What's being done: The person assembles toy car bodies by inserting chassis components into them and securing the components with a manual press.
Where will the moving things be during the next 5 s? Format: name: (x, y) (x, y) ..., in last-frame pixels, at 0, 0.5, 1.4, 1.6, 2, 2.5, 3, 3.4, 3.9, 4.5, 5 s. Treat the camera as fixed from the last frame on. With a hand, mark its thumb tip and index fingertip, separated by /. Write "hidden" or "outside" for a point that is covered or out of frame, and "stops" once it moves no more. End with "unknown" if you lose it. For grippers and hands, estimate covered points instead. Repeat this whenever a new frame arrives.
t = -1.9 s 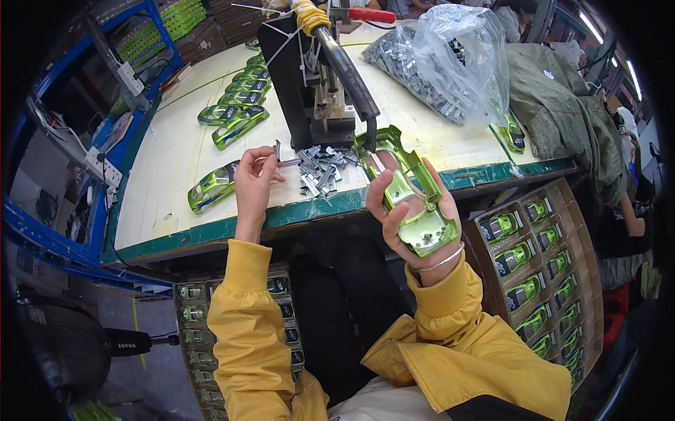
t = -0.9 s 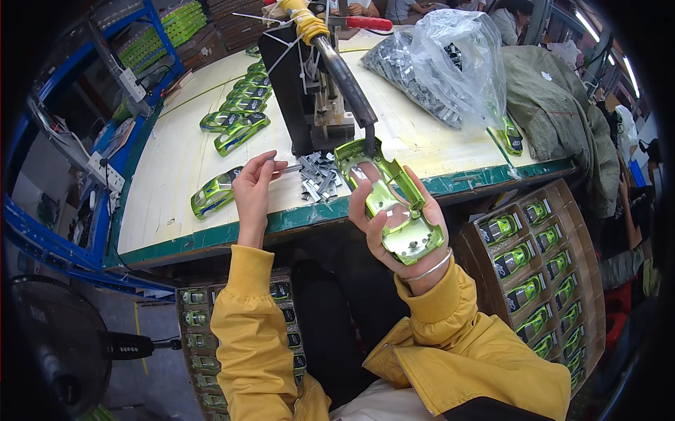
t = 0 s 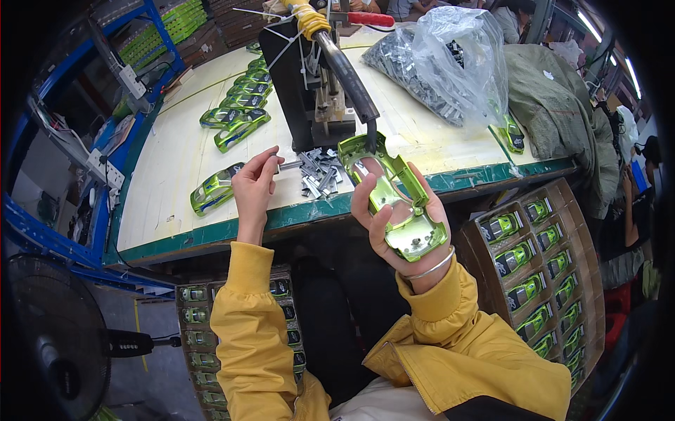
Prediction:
green toy car body: (391, 198) (395, 197) (398, 197) (396, 194) (394, 205) (269, 353) (289, 402) (293, 402) (299, 402) stops
green toy car body: hidden hidden hidden hidden hidden (257, 401) (257, 401) (252, 400) (232, 396) (260, 351) (329, 292)
small silver spoiler piece: (275, 159) (274, 159) (268, 149) (266, 147) (271, 149) (161, 342) outside outside outside (231, 369) (279, 310)
left hand: (274, 158)/(278, 150) (278, 162)/(278, 157) (276, 159)/(279, 151) (276, 157)/(270, 149) (278, 158)/(266, 148) (168, 349)/(166, 341) outside outside outside (240, 376)/(230, 379) (267, 313)/(268, 300)
right hand: (409, 166)/(389, 157) (414, 168)/(391, 157) (418, 168)/(380, 158) (417, 165)/(390, 151) (414, 176)/(391, 167) (276, 353)/(258, 327) (306, 403)/(284, 395) (271, 406)/(251, 392) (251, 411)/(228, 389) (280, 369)/(254, 323) (340, 321)/(325, 261)

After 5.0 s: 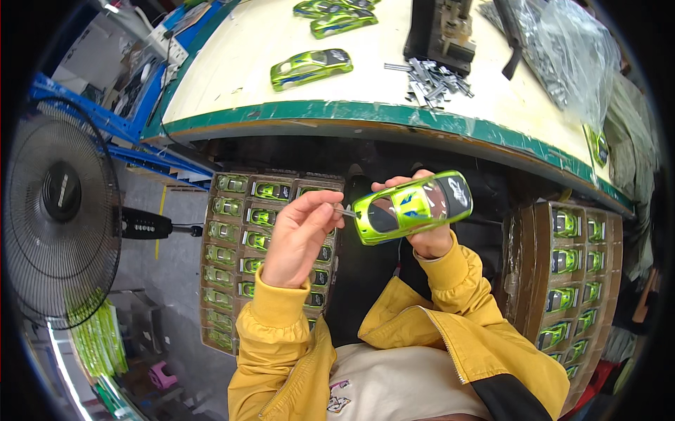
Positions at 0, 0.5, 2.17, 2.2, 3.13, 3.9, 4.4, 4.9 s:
green toy car body: (412, 206) (429, 202) (399, 197) (397, 199) (357, 237) (358, 227) (466, 183) (499, 140)
small silver spoiler piece: (344, 212) (364, 220) (348, 216) (347, 216) (339, 236) (338, 219) hidden hidden
left hand: (329, 211)/(334, 197) (364, 205)/(360, 187) (351, 197)/(350, 191) (349, 198)/(348, 192) (342, 227)/(339, 226) (340, 227)/(337, 230) (359, 138)/(355, 127) (385, 73)/(382, 72)
right hand: (410, 244)/(413, 173) (419, 245)/(435, 171) (420, 228)/(441, 154) (422, 227)/(452, 152) (368, 249)/(343, 221) (362, 244)/(344, 223) (488, 162)/(465, 131) (520, 114)/(495, 96)

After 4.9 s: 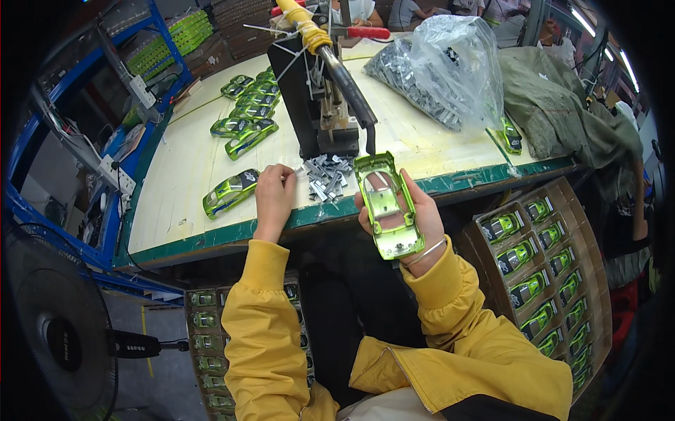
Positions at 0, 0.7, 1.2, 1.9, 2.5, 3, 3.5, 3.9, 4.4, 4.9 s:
green toy car body: (388, 206) (392, 195) (399, 192) (408, 186) (399, 188) (391, 191) (392, 191) (395, 190) stops
left hand: (293, 176)/(290, 176) (288, 174)/(285, 167) (287, 173)/(284, 171) (292, 175)/(289, 165) (294, 178)/(294, 173) (291, 175)/(287, 162) (286, 172)/(281, 166) (288, 174)/(283, 169) (290, 177)/(286, 171) (292, 177)/(288, 171)
right hand: (404, 170)/(373, 169) (409, 156)/(376, 156) (414, 152)/(381, 154) (419, 148)/(389, 149) unknown

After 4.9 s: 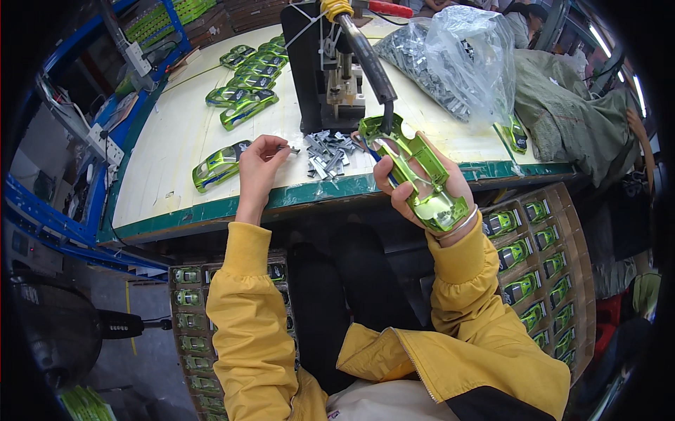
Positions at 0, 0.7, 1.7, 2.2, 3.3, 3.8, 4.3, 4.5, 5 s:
green toy car body: (412, 173) (409, 173) (251, 386) (238, 388) (234, 392) stops
green toy car body: hidden hidden (246, 408) (246, 408) (229, 369) (319, 283) (340, 276) stops
small silver spoiler piece: (290, 148) (285, 148) outside outside (215, 383) (262, 299) (287, 287) (289, 280) (292, 282)
left hand: (289, 151)/(286, 145) (284, 149)/(280, 142) outside outside (212, 390)/(212, 384) (255, 300)/(258, 294) (285, 272)/(288, 269) stops
right hand: (425, 133)/(395, 134) (423, 134)/(393, 134) (263, 392)/(242, 377) (249, 391)/(230, 381) (245, 389)/(205, 355) (325, 313)/(313, 258) (336, 307)/(339, 252) (334, 301)/(341, 247) (330, 302)/(336, 250)

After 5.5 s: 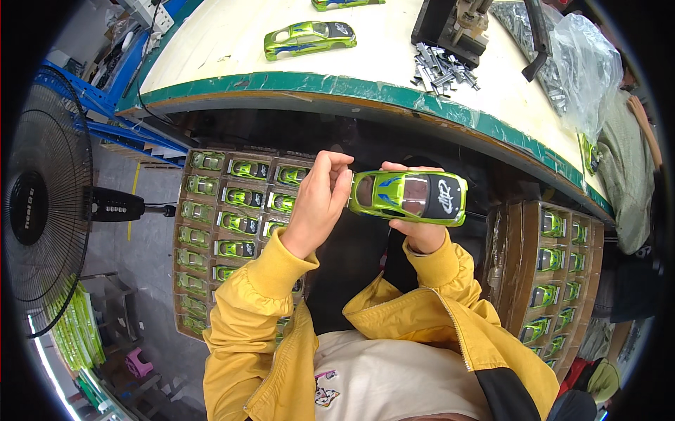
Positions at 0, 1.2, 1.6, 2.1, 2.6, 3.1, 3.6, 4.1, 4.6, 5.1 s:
green toy car body: (407, 197) (370, 209) (355, 211) (356, 205) (368, 202) (474, 175) (500, 143) (526, 132) (532, 134) (528, 129)
small silver spoiler piece: hidden hidden hidden hidden hidden (417, 73) (400, 35) (393, 37) stops
left hand: (346, 171)/(348, 163) (337, 191)/(332, 178) (331, 201)/(326, 185) (335, 205)/(326, 187) (352, 182)/(334, 166) (428, 76)/(424, 70) (401, 46)/(398, 40) (400, 45)/(393, 47) stops
right hand: (386, 227)/(415, 171) (359, 232)/(337, 194) (351, 225)/(337, 194) (351, 223)/(336, 196) (365, 215)/(361, 179) (505, 152)/(481, 129) (528, 124)/(508, 100) (550, 111)/(534, 87) (553, 112)/(541, 89) (551, 108)/(538, 82)

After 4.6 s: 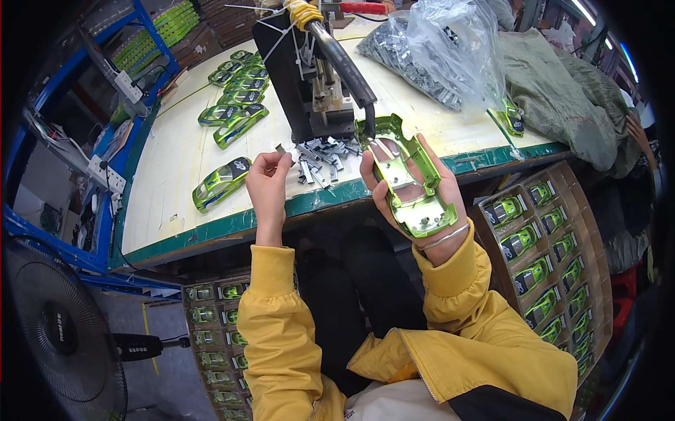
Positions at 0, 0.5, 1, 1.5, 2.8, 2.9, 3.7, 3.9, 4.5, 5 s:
green toy car body: (405, 177) (396, 177) (392, 176) (396, 174) (384, 178) (384, 179) (390, 178) (394, 176) (396, 176) (391, 188)
small silver spoiler piece: (282, 151) (281, 152) (283, 153) (284, 153) (281, 154) (282, 153) (283, 152) (284, 152) (271, 153) (260, 155)
right hand: (421, 136)/(389, 134) (416, 137)/(382, 132) (408, 137)/(378, 129) (409, 134)/(382, 130) (395, 136)/(368, 139) (397, 137)/(368, 137) (400, 137)/(369, 134) (402, 136)/(373, 133) (405, 136)/(373, 135) (402, 151)/(365, 157)

